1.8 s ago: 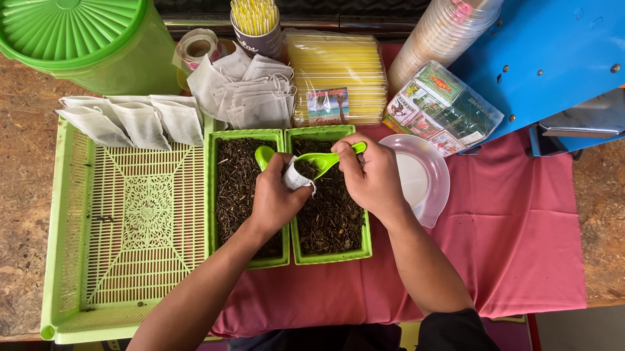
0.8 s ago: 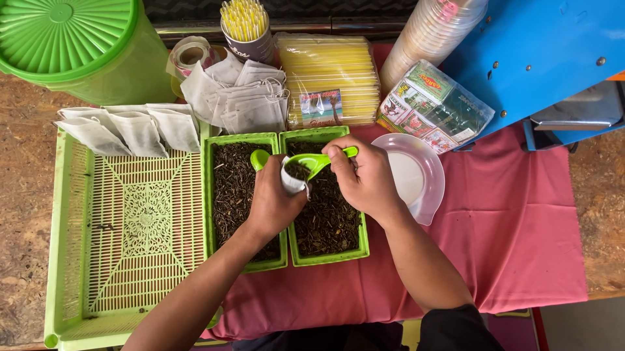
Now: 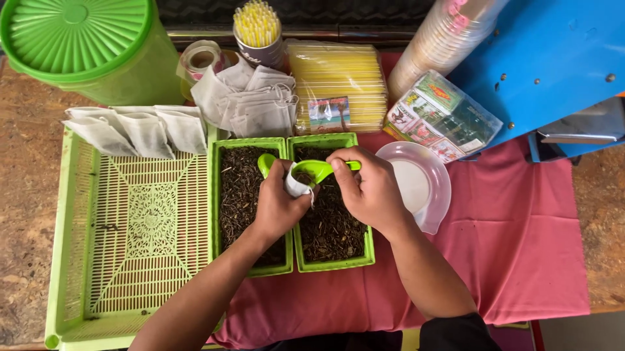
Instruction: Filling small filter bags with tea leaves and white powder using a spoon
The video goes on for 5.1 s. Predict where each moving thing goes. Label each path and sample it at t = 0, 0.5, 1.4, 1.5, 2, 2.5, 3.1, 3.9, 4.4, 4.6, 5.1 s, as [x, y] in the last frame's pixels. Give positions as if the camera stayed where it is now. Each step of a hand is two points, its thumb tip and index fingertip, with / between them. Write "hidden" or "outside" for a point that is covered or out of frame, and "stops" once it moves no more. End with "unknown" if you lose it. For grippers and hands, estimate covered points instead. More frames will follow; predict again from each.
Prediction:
green plastic spoon: [321, 170] [316, 171] [321, 172] [324, 168] [325, 168] [317, 172] [311, 174] [311, 175] [318, 153] [314, 154] [324, 156]
white drawstring filter bag: [297, 184] [298, 184] [289, 178] [288, 178] [281, 177] [281, 177] [279, 178] [277, 177] [292, 181] [287, 180] [287, 179]
left hand: [315, 190]/[297, 171] [318, 190]/[298, 171] [305, 179]/[294, 172] [306, 177]/[294, 172] [295, 173]/[287, 173] [293, 172]/[285, 172] [292, 172]/[288, 174] [291, 173]/[284, 174] [304, 186]/[289, 172] [296, 184]/[287, 172] [299, 182]/[288, 170]
right hand: [337, 156]/[327, 162] [331, 164]/[323, 166] [330, 161]/[327, 160] [329, 157]/[329, 157] [333, 155]/[334, 154] [325, 159]/[322, 159] [319, 163]/[320, 163] [321, 163]/[322, 165] [327, 161]/[320, 146] [326, 172]/[314, 149] [335, 164]/[327, 151]

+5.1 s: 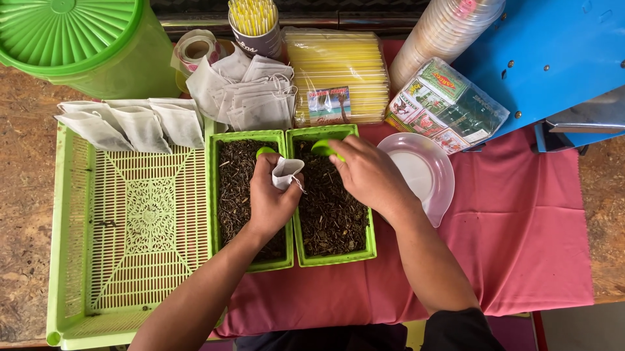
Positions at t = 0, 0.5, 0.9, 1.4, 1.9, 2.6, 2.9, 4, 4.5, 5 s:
green plastic spoon: [324, 149] [324, 155] [328, 158] [327, 160] [330, 161] [357, 144] [358, 145] [352, 146] [352, 148] [333, 158]
left hand: [299, 176]/[288, 164] [300, 177]/[287, 165] [300, 176]/[288, 164] [300, 177]/[288, 164] [299, 176]/[288, 164] [297, 176]/[286, 163] [299, 176]/[286, 163] [301, 178]/[288, 165] [303, 180]/[288, 166] [307, 187]/[291, 164]
right hand: [335, 158]/[327, 144] [332, 149]/[329, 147] [336, 150]/[332, 153] [332, 151]/[329, 155] [334, 152]/[331, 157] [373, 125]/[365, 134] [374, 125]/[365, 134] [373, 123]/[363, 131] [375, 125]/[364, 132] [353, 141]/[343, 146]

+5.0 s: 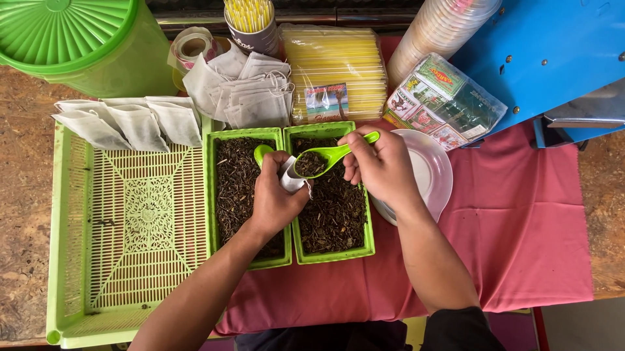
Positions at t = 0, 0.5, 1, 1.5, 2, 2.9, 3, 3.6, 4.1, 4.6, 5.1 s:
green plastic spoon: [330, 155] [320, 163] [323, 159] [318, 160] [314, 160] [311, 165] [307, 166] [307, 165] [338, 145] [331, 159] [346, 145]
left hand: [305, 184]/[288, 161] [305, 189]/[288, 161] [311, 186]/[288, 141] [304, 186]/[293, 161] [313, 185]/[280, 160] [304, 181]/[273, 158] [307, 181]/[277, 158] stops
right hand: [350, 137]/[340, 143] [330, 151]/[325, 159] [339, 147]/[330, 154] [333, 150]/[327, 153] [336, 152]/[326, 154] [330, 157]/[320, 156] [325, 161]/[314, 158] [326, 159]/[316, 155] [349, 138]/[346, 135] [346, 142]/[340, 147] [373, 128]/[361, 132]

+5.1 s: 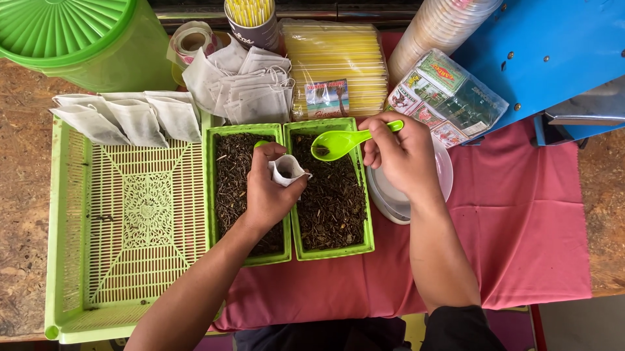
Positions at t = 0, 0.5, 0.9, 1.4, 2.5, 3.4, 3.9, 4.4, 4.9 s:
green plastic spoon: [347, 140] [318, 153] [318, 150] [330, 146] stops
white drawstring filter bag: [287, 171] [289, 174] [290, 172] [288, 171] [313, 166] [341, 161] [354, 174] [347, 167] [354, 177]
left hand: [302, 173]/[279, 152] [305, 179]/[284, 154] [305, 177]/[283, 152] [304, 177]/[282, 151] [321, 187]/[315, 167] [339, 181]/[339, 178] [347, 186]/[341, 173] [350, 185]/[345, 186] [359, 184]/[357, 183]
right hand: [373, 124]/[362, 128] [339, 148]/[329, 146] [338, 146]/[326, 143] [353, 133]/[352, 111] [336, 161]/[335, 156] [360, 157]/[360, 152] [356, 193]/[361, 159] [352, 176]/[354, 177] [366, 178]/[378, 179]

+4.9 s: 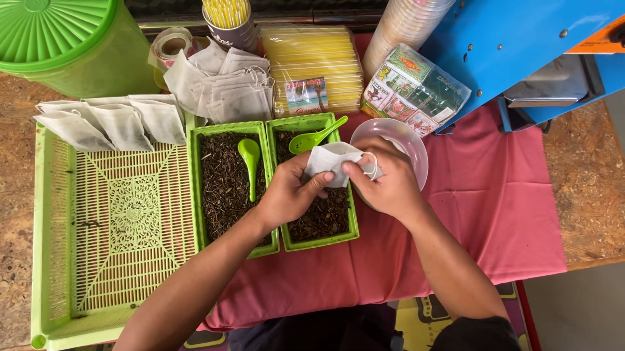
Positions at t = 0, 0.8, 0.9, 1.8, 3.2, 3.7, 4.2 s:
white drawstring filter bag: [333, 163] [344, 146] [350, 151] [356, 161] [376, 146] [389, 143] [386, 132]
left hand: [338, 168]/[336, 169] [351, 162]/[347, 147] [355, 166]/[350, 151] [364, 178]/[359, 153] [379, 164]/[374, 146] [377, 158]/[369, 144] [375, 149]/[364, 137]
right hand: [344, 163]/[355, 164] [443, 194]/[441, 192] [442, 198]/[440, 199] [396, 217]/[393, 208] [387, 148]/[391, 148] [401, 147]/[403, 151] [401, 133]/[401, 133]

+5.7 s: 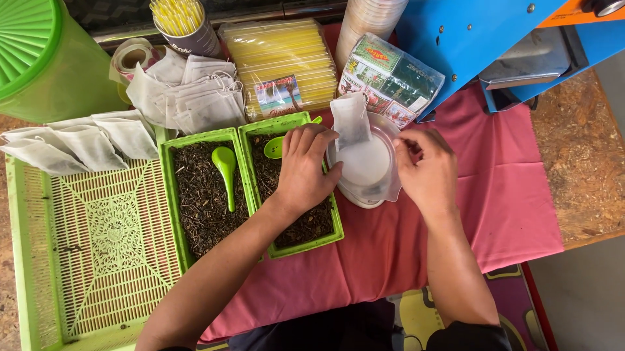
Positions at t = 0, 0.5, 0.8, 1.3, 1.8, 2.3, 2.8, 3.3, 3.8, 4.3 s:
clear plastic bowl with spout: [367, 158] [367, 158] [367, 158] [364, 157] [363, 155] [363, 154] [361, 154] [360, 152] [360, 148] [358, 142]
left hand: [337, 168]/[335, 137] [338, 166]/[332, 130] [336, 166]/[330, 131] stops
right hand: [398, 141]/[399, 137] [395, 155]/[409, 146] [388, 158]/[404, 148] [388, 157]/[400, 152] [374, 193]/[406, 144] [366, 195]/[412, 135] [352, 208]/[416, 147] [351, 205]/[412, 150] [351, 202]/[410, 144] [348, 193]/[407, 136]

